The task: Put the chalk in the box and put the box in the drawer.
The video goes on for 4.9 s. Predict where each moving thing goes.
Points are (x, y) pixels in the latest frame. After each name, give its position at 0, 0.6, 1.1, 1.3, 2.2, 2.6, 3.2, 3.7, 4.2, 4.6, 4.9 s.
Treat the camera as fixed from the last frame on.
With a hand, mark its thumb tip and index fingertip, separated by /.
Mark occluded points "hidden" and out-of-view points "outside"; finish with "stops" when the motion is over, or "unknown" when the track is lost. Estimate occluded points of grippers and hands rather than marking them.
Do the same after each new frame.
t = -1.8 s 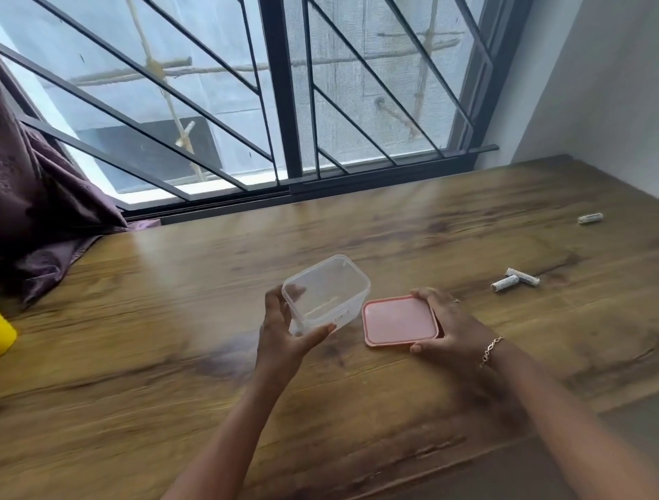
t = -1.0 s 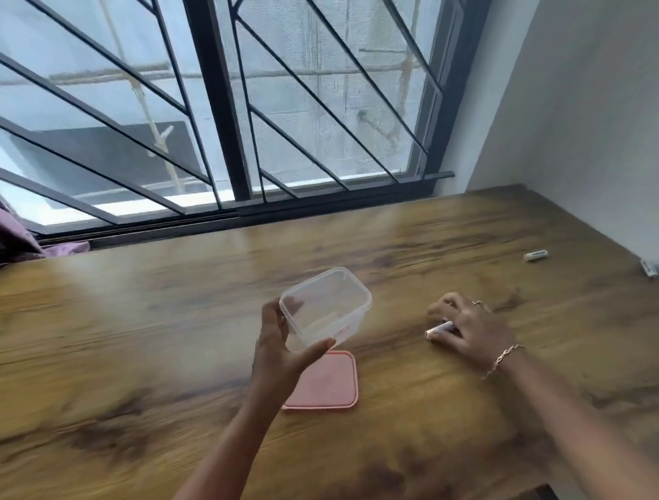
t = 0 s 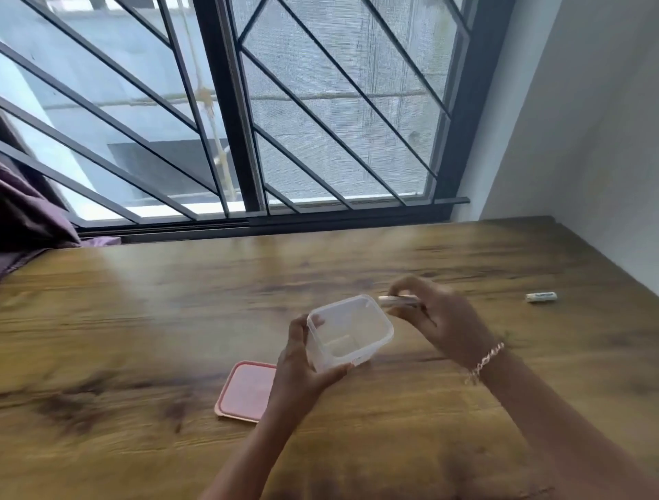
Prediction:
clear plastic box: (350, 332) (378, 360) (412, 349) (422, 345) (460, 315) (478, 291) (478, 292) (471, 298) (369, 297) (218, 301) (151, 321)
pair of white chalk sticks: (397, 301) (416, 330) (432, 354) (447, 350) (489, 312) (504, 298) (507, 300) (495, 304) hidden hidden hidden
white chalk stick: outside outside outside outside outside (639, 317) (552, 297) (470, 277) hidden hidden hidden
left hand: (357, 371)/(326, 322) (392, 389)/(356, 331) (416, 396)/(381, 333) (425, 391)/(393, 328) (475, 346)/(447, 292) (482, 320)/(449, 275) (483, 323)/(447, 278) (476, 328)/(444, 282) (369, 330)/(336, 289) (219, 334)/(189, 301) (151, 353)/(129, 317)
right hand: (378, 312)/(383, 299) (354, 331)/(349, 327) (470, 274)/(465, 260) (514, 307)/(516, 287) (464, 301)/(462, 297) outside outside (483, 278)/(472, 269) (405, 254)/(400, 246) (257, 402)/(261, 349) (245, 423)/(255, 356)

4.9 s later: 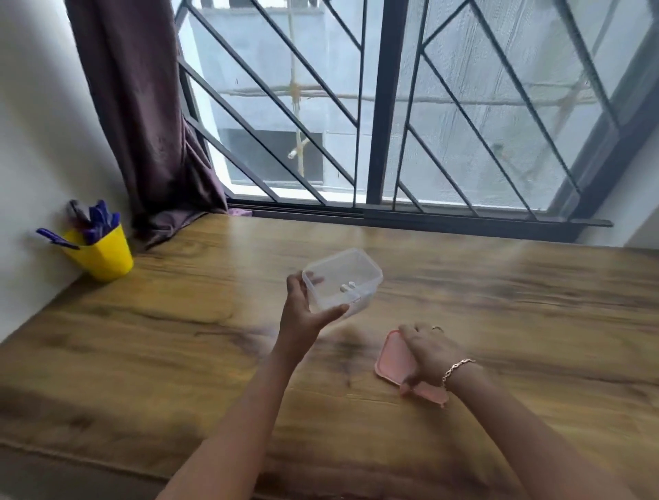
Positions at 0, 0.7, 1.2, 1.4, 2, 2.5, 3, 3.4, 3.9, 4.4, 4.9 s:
clear plastic box: (343, 285) (315, 302) (318, 303) (322, 303) (313, 308) (314, 311) (307, 318) (270, 358) (225, 428) (198, 428) (198, 428)
pink box lid: (410, 367) (326, 281) (320, 283) (324, 281) (313, 294) (312, 295) (306, 302) (266, 329) (221, 403) (193, 403) (193, 403)
left hand: (349, 311)/(319, 278) (323, 326)/(303, 284) (308, 327)/(294, 280) (304, 327)/(295, 275) (275, 248)/(295, 272) (280, 250)/(287, 277) (275, 271)/(291, 288) (227, 301)/(240, 326) (178, 374)/(203, 382) (85, 405)/(118, 412) (115, 488)/(151, 493)
right hand: (400, 392)/(402, 335) (303, 298)/(298, 278) (315, 254)/(330, 253) (341, 246)/(323, 282) (326, 252)/(312, 278) (328, 249)/(328, 273) (324, 260)/(306, 291) (293, 298)/(279, 324) (251, 385)/(233, 396) (284, 427)/(258, 438) outside

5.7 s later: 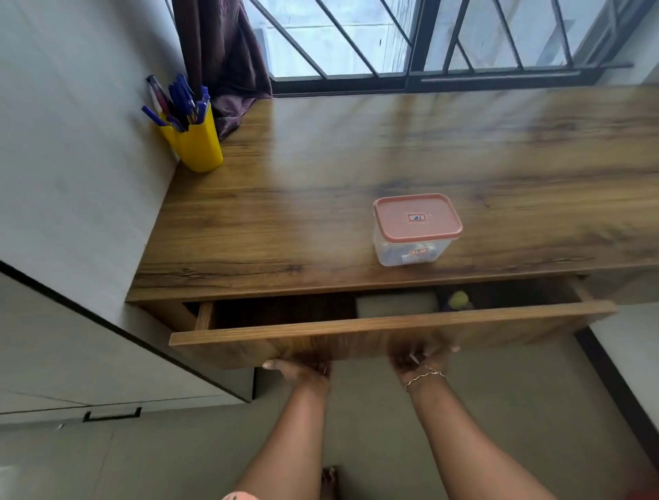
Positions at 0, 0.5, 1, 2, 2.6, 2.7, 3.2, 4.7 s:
clear plastic box: (414, 241) (414, 241) (414, 241) (414, 241) (411, 245) (408, 248) (331, 327) hidden
pink box lid: (417, 218) (417, 218) (417, 218) (417, 218) (414, 219) (413, 222) (335, 296) (222, 446)
wooden desk drawer: (386, 338) (400, 400) (406, 431) (389, 327) stops
left hand: (269, 353)/(296, 342) (265, 440)/(301, 408) (249, 488)/(265, 475) (342, 215)/(347, 219) (374, 218)/(374, 207) (370, 218)/(371, 210) (291, 322)/(287, 319) (309, 416)/(287, 408)
right hand: (447, 334)/(418, 329) (464, 406)/(437, 393) (465, 451)/(447, 443) (482, 243)/(490, 242) (446, 229)/(454, 223) (445, 228)/(451, 222) (352, 260)/(345, 264) (320, 369)/(313, 343)

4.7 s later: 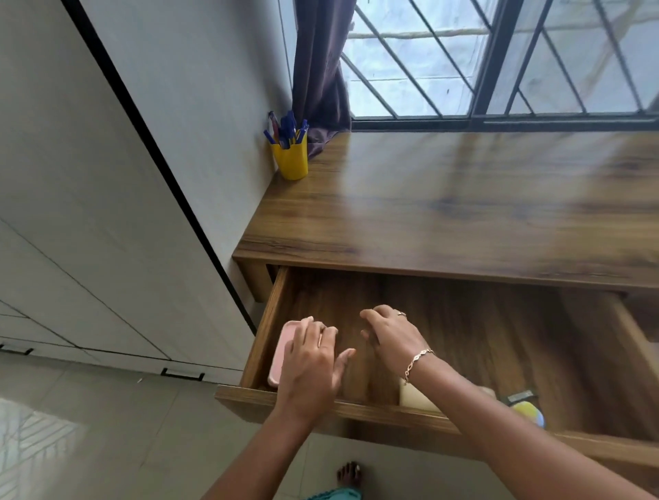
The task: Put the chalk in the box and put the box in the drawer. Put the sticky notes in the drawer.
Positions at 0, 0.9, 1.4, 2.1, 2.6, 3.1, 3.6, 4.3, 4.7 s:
pink box lid: (287, 353) (302, 350) (302, 350) hidden hidden hidden hidden hidden hidden
wooden desk drawer: (453, 433) (441, 430) (427, 358) (418, 305) (411, 302) (519, 318) stops
left hand: (351, 343)/(335, 343) (408, 395)/(384, 344) (412, 346)/(385, 285) (395, 326)/(391, 278) (396, 306)/(397, 267) (447, 275)/(422, 275) (580, 439)/(535, 388) outside outside
right hand: (363, 321)/(360, 305) (432, 408)/(444, 355) (424, 343)/(442, 288) (431, 281)/(431, 266) (421, 281)/(429, 265) (443, 284)/(463, 259) (569, 457)/(618, 425) outside unknown

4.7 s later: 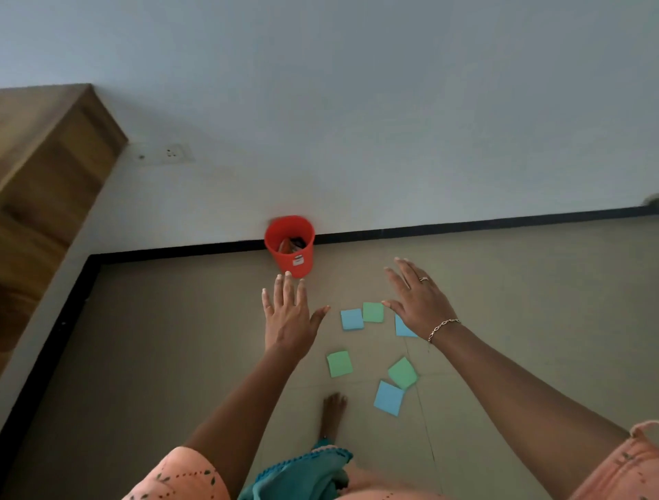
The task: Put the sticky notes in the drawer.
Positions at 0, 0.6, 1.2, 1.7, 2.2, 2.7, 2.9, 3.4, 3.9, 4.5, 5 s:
green sticky note pad: (339, 364) (339, 364) (339, 364) (339, 364) (343, 365) (354, 328) (353, 291) (364, 197) (255, 219) outside hidden
blue sticky note pad: (388, 398) (388, 398) (388, 398) (388, 398) (388, 396) (408, 350) (415, 306) (433, 192) (340, 183) outside outside
left hand: (325, 300)/(300, 273) (353, 291)/(346, 276) (342, 354)/(339, 344) (335, 377)/(333, 359) (336, 360)/(336, 355) (354, 333)/(345, 325) (341, 295)/(342, 288) (348, 206)/(346, 196) (242, 240)/(235, 230) outside unknown
right hand: (389, 307)/(394, 274) (417, 314)/(421, 289) (397, 407)/(394, 386) (387, 410)/(385, 392) (391, 391)/(388, 384) (415, 345)/(416, 341) (424, 303)/(427, 295) (443, 185)/(446, 178) (346, 173)/(349, 164) (16, 305)/(11, 292) outside

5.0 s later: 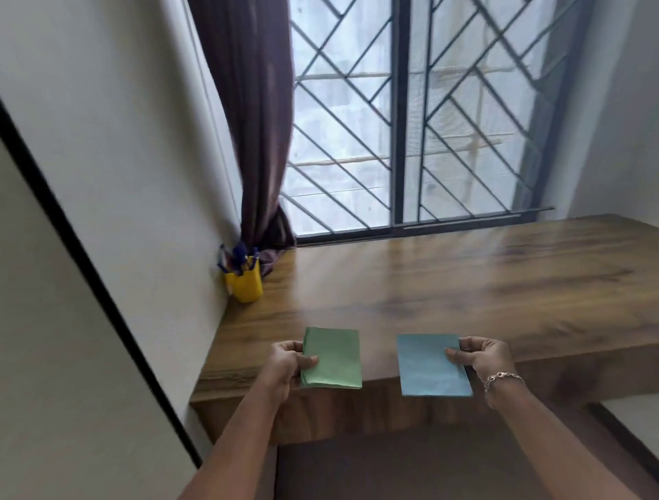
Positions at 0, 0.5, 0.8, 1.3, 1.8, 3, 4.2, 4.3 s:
green sticky note pad: (332, 358) (242, 351) (236, 361) (240, 360) (241, 359) (233, 363) hidden hidden
blue sticky note pad: (433, 364) (329, 338) (305, 348) (291, 355) (287, 354) (286, 359) hidden hidden
left hand: (313, 366)/(308, 353) (230, 362)/(228, 351) (217, 367)/(211, 361) (207, 351)/(206, 351) (214, 352)/(210, 344) (398, 375)/(377, 335) unknown
right hand: (440, 360)/(445, 350) (338, 337)/(340, 329) (313, 346)/(317, 337) (302, 345)/(309, 341) (300, 342)/(309, 336) (410, 395)/(425, 360) unknown

